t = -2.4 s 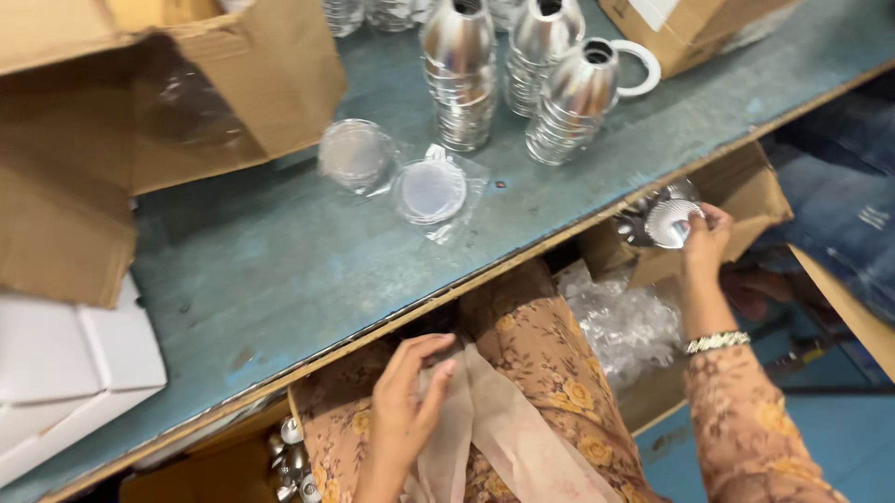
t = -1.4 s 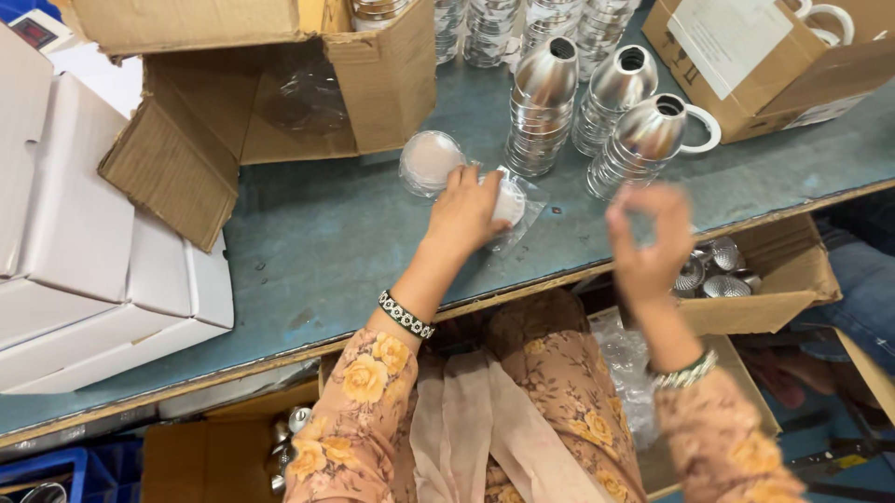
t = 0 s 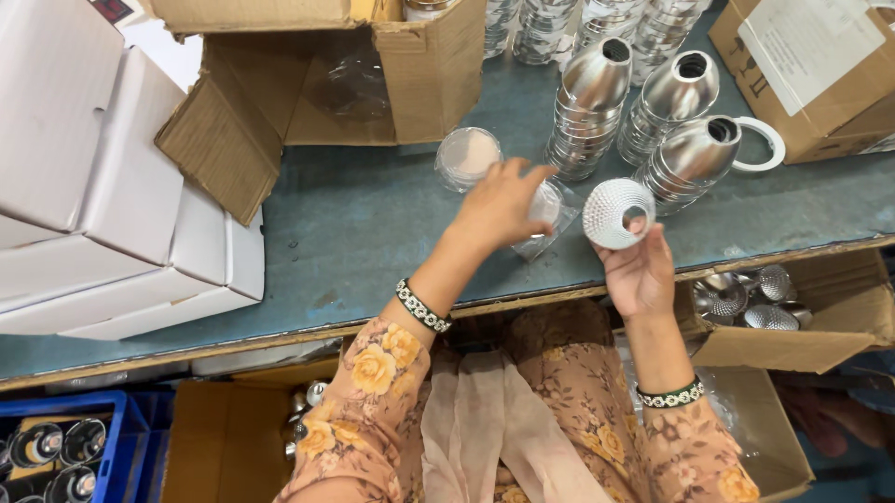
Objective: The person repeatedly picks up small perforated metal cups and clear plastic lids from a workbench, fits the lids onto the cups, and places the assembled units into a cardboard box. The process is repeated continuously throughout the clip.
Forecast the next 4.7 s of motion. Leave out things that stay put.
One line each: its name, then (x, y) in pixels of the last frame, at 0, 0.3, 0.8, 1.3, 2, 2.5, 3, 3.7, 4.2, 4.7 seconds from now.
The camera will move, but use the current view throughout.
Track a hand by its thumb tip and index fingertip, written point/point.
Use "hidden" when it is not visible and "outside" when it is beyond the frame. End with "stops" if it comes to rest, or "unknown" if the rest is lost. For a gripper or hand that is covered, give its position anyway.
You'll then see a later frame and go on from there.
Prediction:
dimpled silver metal cup: (618, 214) (629, 222) (649, 245) (619, 290) (554, 352) (543, 357) (536, 357) (507, 389) (527, 387) (518, 379)
clear round plastic lid: (538, 207) (548, 209) (492, 267) (505, 313) (530, 355) (519, 361) (514, 361) (505, 395) (526, 398) (517, 383)
left hand: (541, 230)/(553, 169) (549, 233)/(563, 177) (477, 258)/(489, 223) (480, 322)/(469, 279) (535, 405)/(520, 322) (527, 410)/(512, 330) (520, 409)/(503, 332) (511, 431)/(517, 377) (515, 410)/(503, 363) (508, 391)/(496, 348)
right hand: (661, 230)/(637, 230) (674, 238)/(645, 237) (672, 272)/(642, 256) (644, 327)/(612, 301) (567, 381)/(575, 362) (556, 388)/(566, 370) (548, 389)/(556, 371) (498, 403)/(506, 353) (523, 402)/(522, 356) (524, 377)/(532, 364)

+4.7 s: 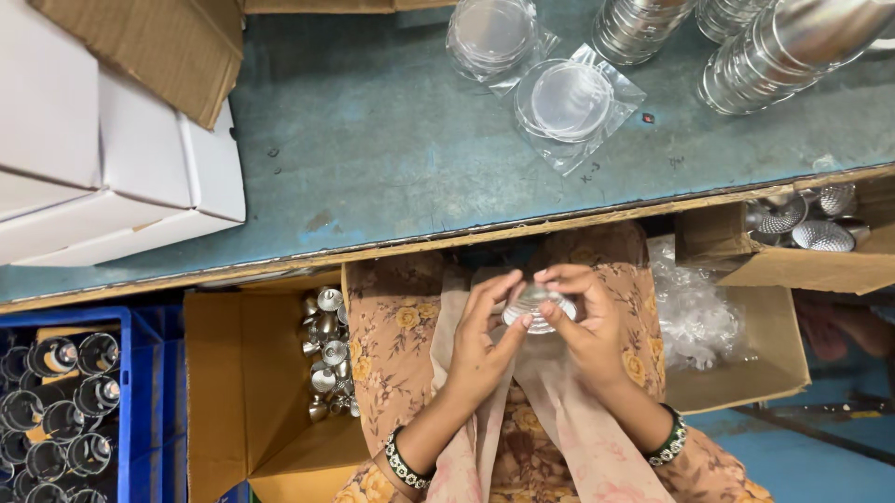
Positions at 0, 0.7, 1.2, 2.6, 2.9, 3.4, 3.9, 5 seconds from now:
dimpled silver metal cup: (538, 306) (523, 319) (758, 268) hidden hidden hidden hidden hidden
dimpled silver metal cup: (828, 24) (828, 24) (828, 24) outside outside outside (758, 150) (605, 287)
clear round plastic lid: (538, 313) (523, 322) (758, 268) hidden hidden hidden hidden hidden
clear round plastic lid: (568, 99) (568, 99) (568, 99) (576, 94) (544, 114) (495, 238) (512, 251) (540, 316)
left hand: (527, 320)/(516, 275) (517, 303)/(522, 281) (518, 319)/(521, 292) (593, 130)/(592, 38) (568, 150)/(555, 66) (503, 249)/(503, 189) (522, 290)/(514, 209) (544, 354)/(538, 272)
right hand: (546, 305)/(555, 291) (536, 308)/(534, 291) (781, 264)/(770, 250) (806, 18)/outside (849, 22)/outside (834, 15)/outside (723, 182)/(759, 114) (686, 279)/(587, 242)

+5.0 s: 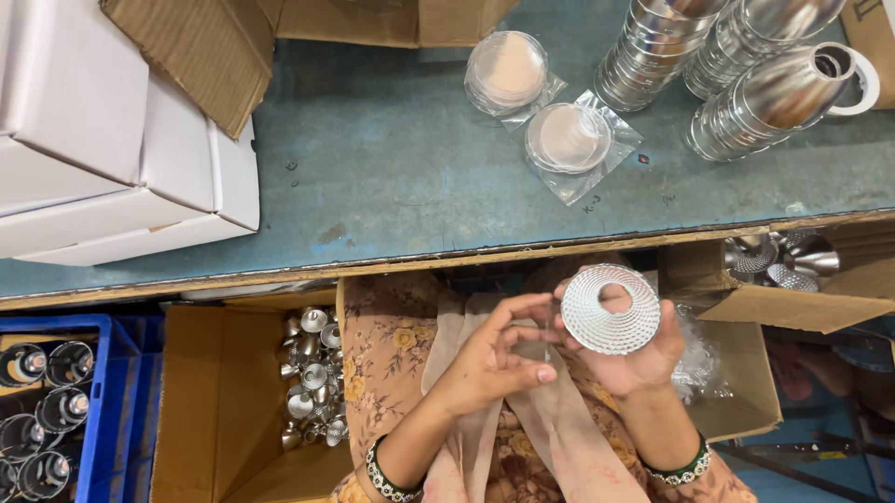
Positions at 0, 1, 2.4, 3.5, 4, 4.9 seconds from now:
dimpled silver metal cup: (610, 309) (561, 315) (549, 318) (549, 313) (541, 318) (799, 265)
clear round plastic lid: (547, 335) (535, 317) (549, 326) (552, 324) (542, 331) (799, 273)
left hand: (548, 373)/(543, 294) (537, 358)/(530, 280) (541, 354)/(523, 286) (537, 349)/(514, 298) (533, 347)/(531, 312) (532, 367)/(536, 332)
right hand: (683, 305)/(588, 268) (548, 365)/(559, 293) (546, 330)/(553, 289) (573, 307)/(563, 292) (546, 341)/(546, 322) (824, 284)/(809, 274)

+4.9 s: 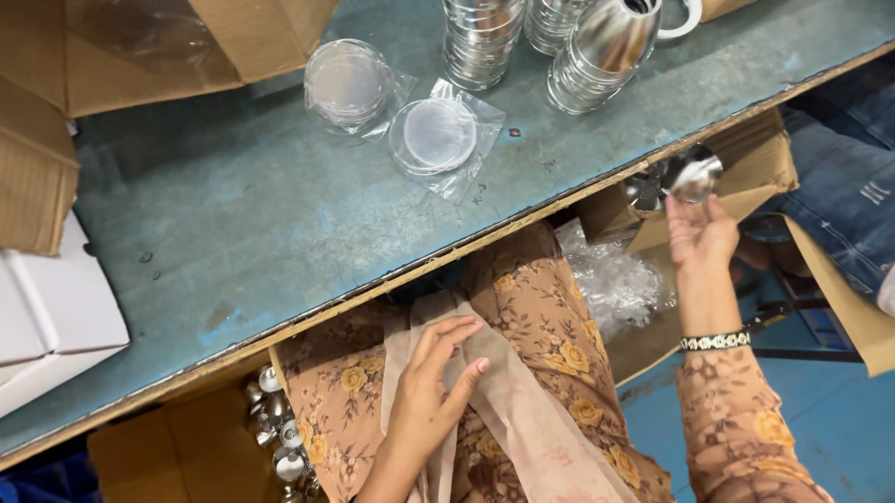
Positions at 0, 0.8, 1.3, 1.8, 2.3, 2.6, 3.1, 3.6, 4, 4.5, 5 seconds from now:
dimpled silver metal cup: (692, 173) (729, 151) stops
dimpled silver metal cup: (617, 31) (617, 31) (617, 31) (617, 31) (617, 31) (617, 31) (617, 31) (617, 31) (617, 31) (599, 34) (542, 116)
clear round plastic lid: (436, 134) (436, 134) (441, 124) (445, 122) hidden hidden hidden (379, 330) (363, 333) (363, 343) (390, 329)
left hand: (482, 364)/(476, 328) (497, 354)/(492, 320) (459, 367)/(451, 336) (436, 365)/(432, 340) (368, 339)/(389, 293) (377, 311)/(387, 305) (378, 313)/(397, 298) (355, 337)/(369, 295) (335, 349)/(346, 297) (325, 319)/(345, 287) (347, 349)/(354, 302)
right hand: (717, 184)/(703, 178) (481, 198)/(495, 143) (437, 167)/(437, 71) (433, 175)/(443, 81) (444, 394)/(405, 330) (430, 351)/(423, 326) (439, 316)/(437, 309) (417, 357)/(424, 345) (550, 201)/(542, 218) (575, 53)/(618, 21) (572, 153)/(601, 136)

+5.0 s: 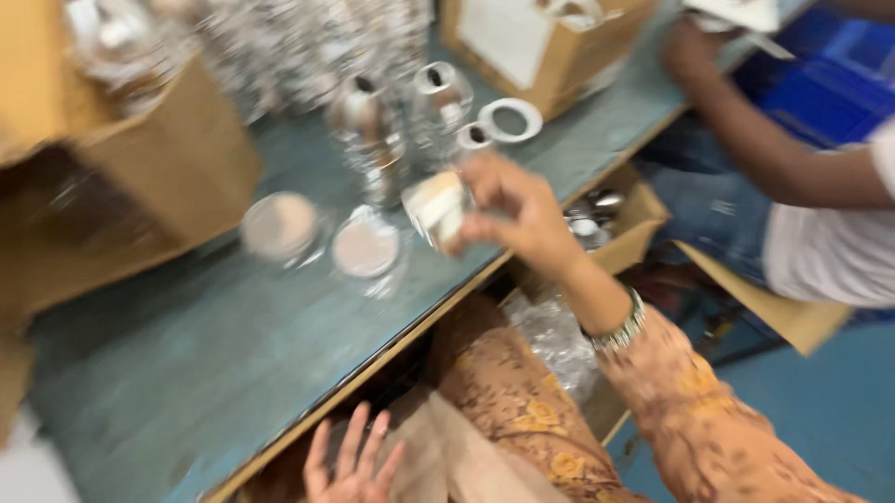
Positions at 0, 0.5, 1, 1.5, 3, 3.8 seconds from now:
dimpled silver metal cup: (439, 210) (411, 372) (411, 381) (412, 382) (412, 389) (431, 407)
clear round plastic lid: (365, 427) (397, 390) (396, 399) (396, 400) (396, 406) (416, 417)
left hand: (325, 466)/(324, 415) (426, 421)/(367, 378) (424, 429)/(369, 381) unknown
right hand: (468, 230)/(487, 213) (443, 378)/(439, 362) (444, 392)/(436, 369) (440, 396)/(434, 374) (445, 402)/(436, 373) (429, 436)/(404, 389)

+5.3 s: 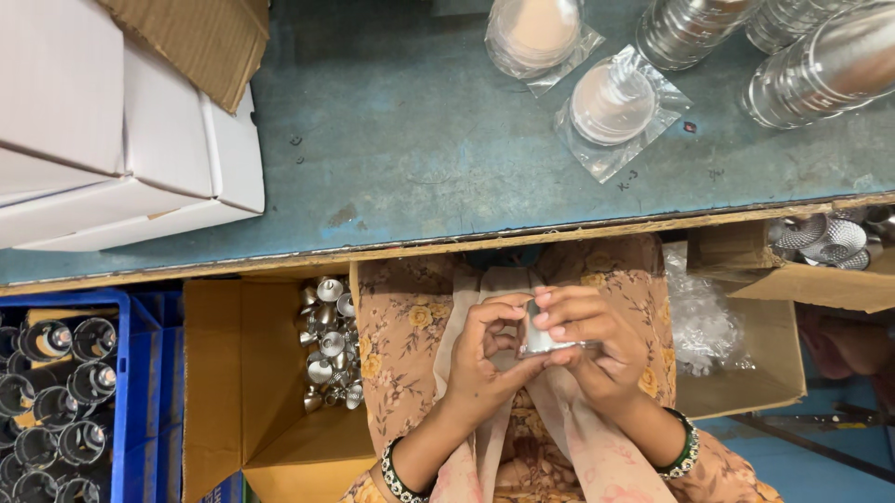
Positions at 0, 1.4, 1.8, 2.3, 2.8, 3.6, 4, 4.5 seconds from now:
dimpled silver metal cup: (551, 330) (530, 322) (498, 325) (498, 305) (535, 308) (719, 271) (812, 245) hidden
clear round plastic lid: (554, 348) (529, 327) (500, 330) (498, 310) (537, 312) (719, 271) (812, 245) hidden
left hand: (546, 360)/(515, 312) (523, 342)/(512, 288) (472, 325)/(477, 282) (468, 299)/(474, 266) (490, 301)/(492, 267) (468, 270)/(475, 259) (484, 276)/(488, 270) (509, 299)/(487, 276)
right hand: (554, 353)/(557, 333) (546, 313)/(529, 297) (528, 314)/(511, 302) (523, 331)/(524, 285) (544, 313)/(542, 282) (739, 269)/(717, 257) (794, 238)/(864, 222) (573, 304)/(582, 282)

